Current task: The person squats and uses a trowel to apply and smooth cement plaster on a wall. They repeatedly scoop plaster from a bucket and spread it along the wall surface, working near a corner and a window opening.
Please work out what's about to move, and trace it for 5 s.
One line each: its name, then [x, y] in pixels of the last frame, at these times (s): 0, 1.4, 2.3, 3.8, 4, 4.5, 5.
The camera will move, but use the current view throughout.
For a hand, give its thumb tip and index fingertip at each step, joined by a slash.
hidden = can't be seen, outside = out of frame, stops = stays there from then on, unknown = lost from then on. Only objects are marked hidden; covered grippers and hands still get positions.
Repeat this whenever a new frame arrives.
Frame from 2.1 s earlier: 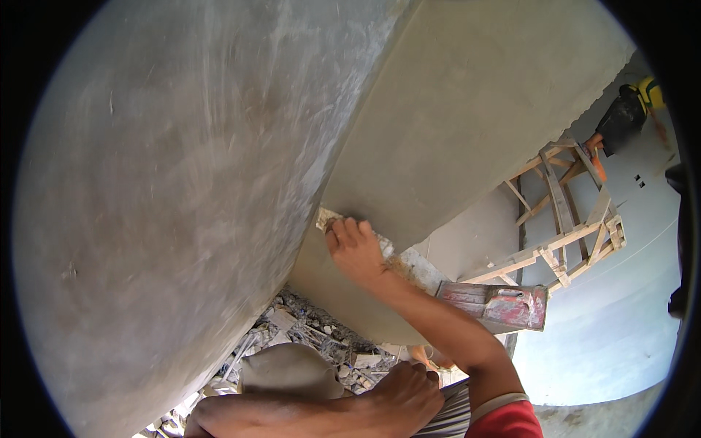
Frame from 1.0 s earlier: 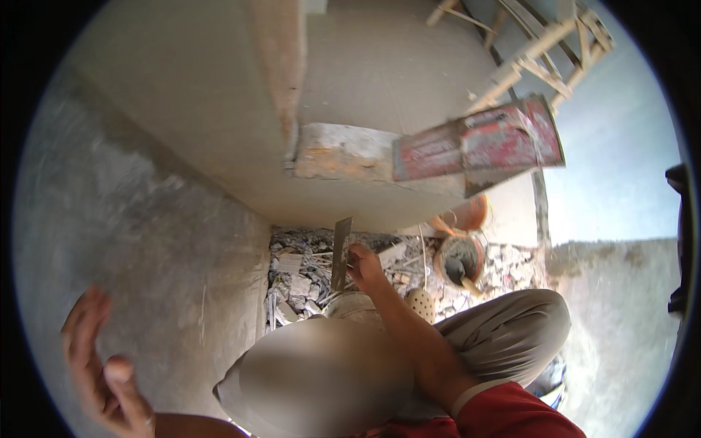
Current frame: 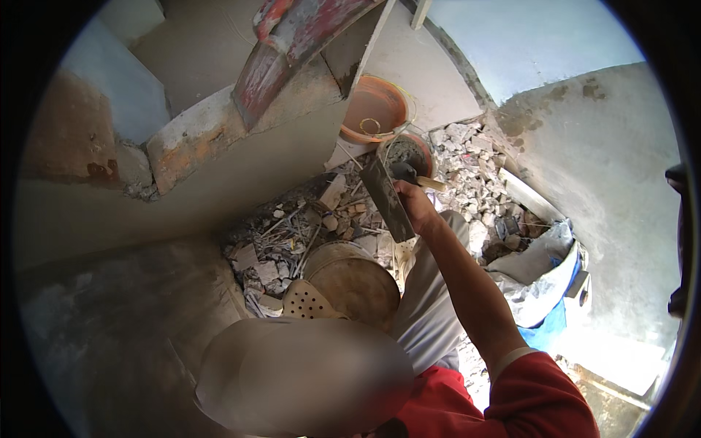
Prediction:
rectangular plastering trowel: [387, 200] [485, 251] [374, 220] [428, 302] [439, 265] [441, 240] [354, 270]
large dirty white bucket: [352, 287] [343, 303] [352, 283] outside stops
left hand: outside/[91, 436] [338, 348]/[341, 348] [336, 344]/[336, 331] outside outside [429, 406]/[405, 401] [337, 423]/[335, 422]
right hand: [391, 189]/[376, 183] [490, 238]/[477, 242] [368, 207]/[359, 217] [423, 287]/[411, 299] [440, 245]/[423, 256] [449, 226]/[428, 224] [373, 259]/[352, 254]

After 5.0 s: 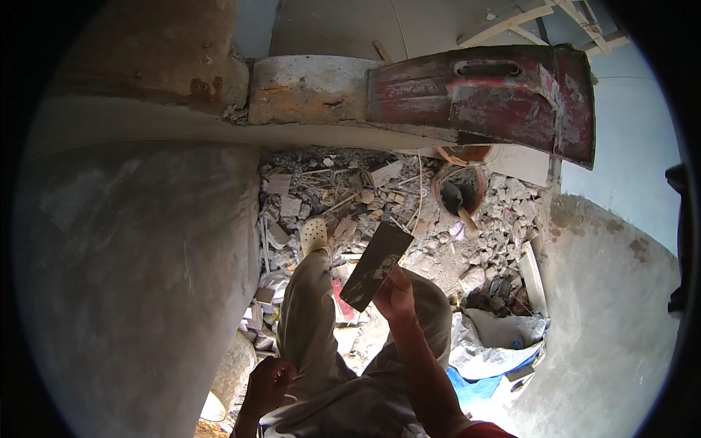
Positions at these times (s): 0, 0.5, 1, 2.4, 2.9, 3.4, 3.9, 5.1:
rectangular plastering trowel: [376, 266] [413, 206] [432, 171] [401, 140] [337, 130] [387, 145] [380, 144] [356, 128]
left hand: [295, 375]/[292, 372] [368, 299]/[370, 292] [350, 252]/[356, 241] [347, 262]/[355, 248] [334, 272]/[347, 260] [330, 270]/[345, 261] [333, 271]/[345, 260] [324, 282]/[330, 272]
right hand: [395, 267]/[382, 253] [425, 214]/[419, 196] [431, 183]/[441, 165] [396, 152]/[404, 143] [339, 139]/[353, 131] [382, 154]/[377, 145] [376, 154]/[369, 140] [352, 142]/[344, 131]

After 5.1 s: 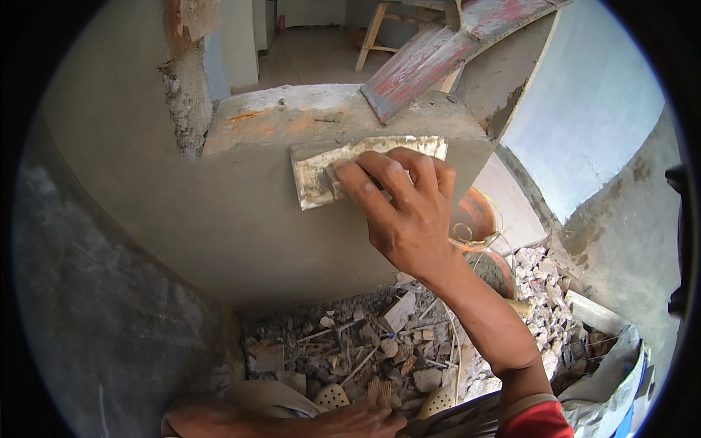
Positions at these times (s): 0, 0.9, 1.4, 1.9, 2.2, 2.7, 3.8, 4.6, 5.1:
rectangular plastering trowel: [365, 169] [269, 214] [279, 177] [316, 228] [251, 191] [326, 203] [325, 176] [268, 201] [419, 299]
right hand: [363, 204]/[349, 172] [283, 242]/[271, 215] [281, 214]/[256, 183] [330, 249]/[317, 225] [270, 220]/[255, 190] [330, 226]/[306, 203] [331, 221]/[308, 191] [290, 236]/[281, 204] [432, 307]/[422, 288]

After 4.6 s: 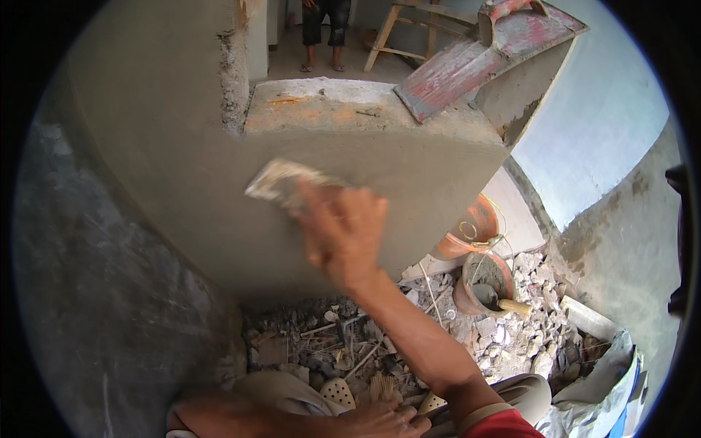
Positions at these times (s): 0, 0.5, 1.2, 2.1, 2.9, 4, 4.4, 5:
rectangular plastering trowel: [296, 188] [430, 293] [473, 278] [424, 285] [440, 283] [442, 282] [437, 270] [458, 293]
wooden-handled mason's trowel: [501, 302] [501, 302] [501, 302] [486, 298] [495, 291] [500, 296] [507, 297] [493, 280]
left hand: outside outside/[403, 432] [470, 310]/[464, 302] [423, 300]/[416, 290] [440, 300]/[432, 282] [442, 299]/[432, 282] [438, 288]/[433, 273] [439, 306]/[453, 279]
right hand: [314, 224]/[310, 191] [442, 301]/[433, 283] [489, 293]/[482, 283] [487, 307]/[494, 302] [505, 286]/[508, 285] [519, 298]/[525, 301] [531, 302]/[527, 308] [527, 313]/[533, 290]

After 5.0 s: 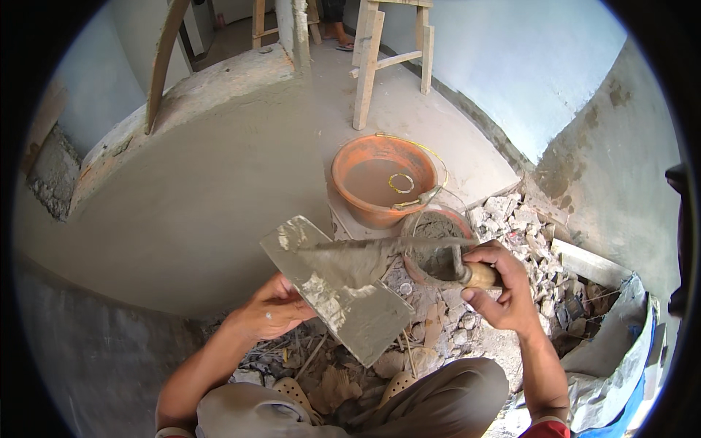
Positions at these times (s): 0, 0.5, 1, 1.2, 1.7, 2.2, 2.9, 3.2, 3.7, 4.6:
rectangular plastering trowel: [335, 289] [347, 313] [285, 306] [229, 317] [213, 318] [215, 305] [75, 266] [188, 320] [215, 315] [90, 285]
wooden-handled mason's trowel: [394, 261] [403, 279] [468, 246] [458, 248] [447, 265] [455, 268] stops
left hand: [309, 310]/[323, 272] [308, 324]/[334, 291] [273, 332]/[269, 310] [233, 340]/[221, 321] [219, 329]/[214, 327] [211, 308]/[212, 308] [69, 286]/[77, 274] [187, 323]/[187, 313] [220, 318]/[215, 315] [96, 303]/[94, 291]
right hand: [465, 296]/[468, 262] [443, 298]/[449, 276] [499, 276]/[501, 263] [493, 265]/[496, 257] [449, 290]/[448, 268] [418, 338]/[408, 319] [416, 340]/[413, 322] [418, 338]/[416, 321] stops

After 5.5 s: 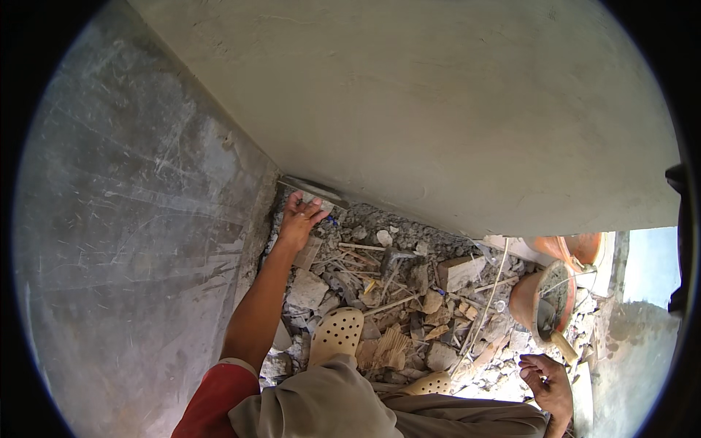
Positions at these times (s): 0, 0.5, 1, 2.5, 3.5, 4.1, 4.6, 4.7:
rectangular plastering trowel: [313, 193] [316, 192] [312, 177] [318, 183] [271, 174] [287, 166] [374, 215] [337, 210]
left hand: [319, 199]/[300, 192] [321, 193]/[304, 188] [316, 176]/[302, 173] [321, 187]/[309, 179] [283, 184]/[268, 166] [294, 176]/[280, 168] [377, 223]/[366, 207] [344, 217]/[335, 206]

